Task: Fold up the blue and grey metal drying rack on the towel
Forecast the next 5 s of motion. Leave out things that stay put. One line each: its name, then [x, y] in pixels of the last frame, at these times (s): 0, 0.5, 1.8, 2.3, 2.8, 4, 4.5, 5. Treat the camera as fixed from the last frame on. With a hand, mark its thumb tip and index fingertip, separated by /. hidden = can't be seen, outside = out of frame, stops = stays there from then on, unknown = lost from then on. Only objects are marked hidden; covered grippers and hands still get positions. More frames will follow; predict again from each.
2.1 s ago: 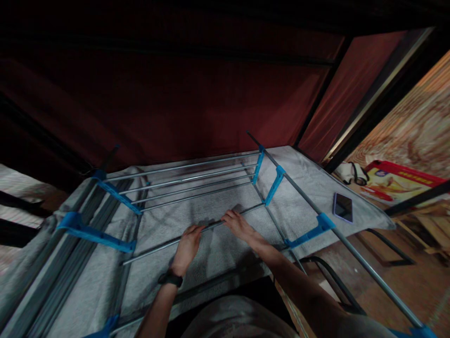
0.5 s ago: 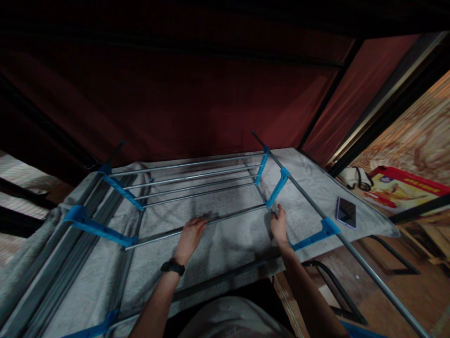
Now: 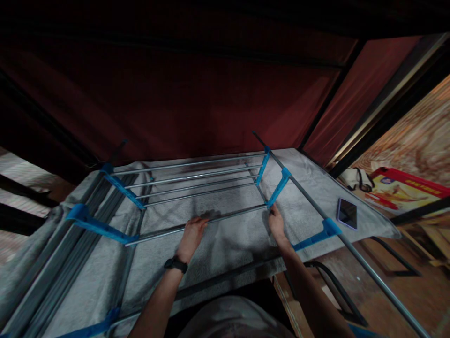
grey metal rod: [200, 223] [203, 223] [216, 223] stops
left hand: [205, 224]/[211, 222] [206, 226]/[212, 223] [134, 253]/[131, 247] unknown
right hand: [270, 216]/[269, 202] [267, 215]/[269, 203] [230, 223]/[224, 221] [227, 223]/[221, 220] [169, 245]/[153, 246] [144, 249]/[138, 250] stops

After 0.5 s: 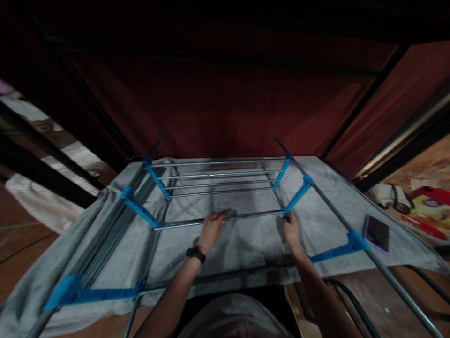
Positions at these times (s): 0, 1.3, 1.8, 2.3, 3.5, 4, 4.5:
grey metal rod: [220, 219] [231, 220] stops
left hand: [222, 222]/[227, 220] [160, 236]/[157, 230] unknown
right hand: [283, 220]/[286, 209] [245, 222]/[239, 220] [242, 222]/[236, 218] [189, 234]/[175, 232] [168, 234]/[162, 234] stops

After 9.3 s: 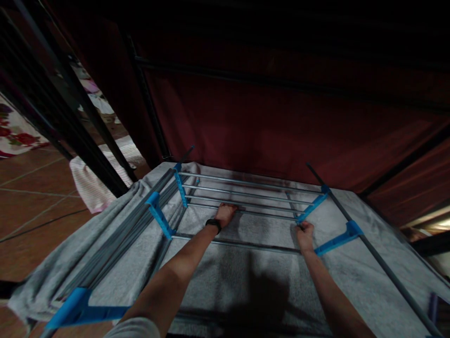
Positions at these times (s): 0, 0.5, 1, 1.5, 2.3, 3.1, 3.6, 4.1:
left hand: [234, 213]/[238, 212] [231, 213]/[236, 214] [201, 213]/[202, 210] [210, 206]/[208, 205] [212, 211]/[207, 209] [210, 210]/[207, 210] [187, 211]/[185, 208] [188, 210]/[187, 207]
right hand: [296, 226]/[300, 221] [289, 221]/[292, 218] [289, 220]/[291, 218] [288, 219]/[292, 218] [290, 222]/[293, 217] [249, 217]/[244, 212] stops

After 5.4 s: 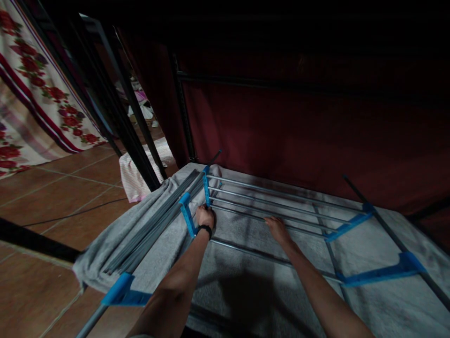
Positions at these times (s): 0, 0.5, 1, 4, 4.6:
right hand: [268, 223]/[262, 220] [268, 223]/[262, 221] [267, 224]/[262, 220] [324, 251]/[325, 236] [295, 271]/[289, 261]

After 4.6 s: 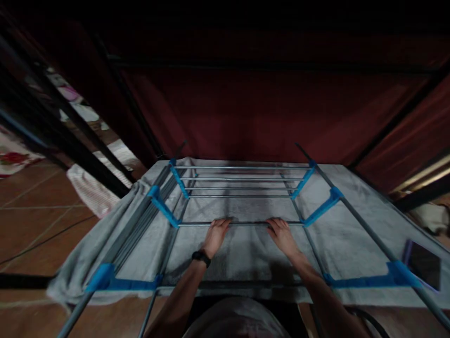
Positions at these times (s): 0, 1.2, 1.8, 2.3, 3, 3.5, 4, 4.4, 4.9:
left hand: [228, 229]/[233, 223] [223, 228]/[226, 222] [175, 225]/[169, 221] [177, 218]/[175, 215] [179, 219]/[177, 217] [179, 220]/[169, 213] [179, 220]/[169, 213] [180, 220]/[171, 212] [182, 224]/[168, 215]
right hand: [268, 229]/[264, 223] [276, 229]/[273, 221] [305, 221]/[309, 219] [306, 215]/[306, 213] stops

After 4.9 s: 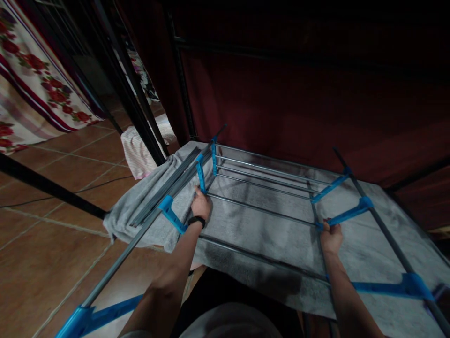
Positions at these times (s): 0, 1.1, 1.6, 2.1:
left hand: [205, 199]/[195, 188] [230, 233]/[221, 210] stops

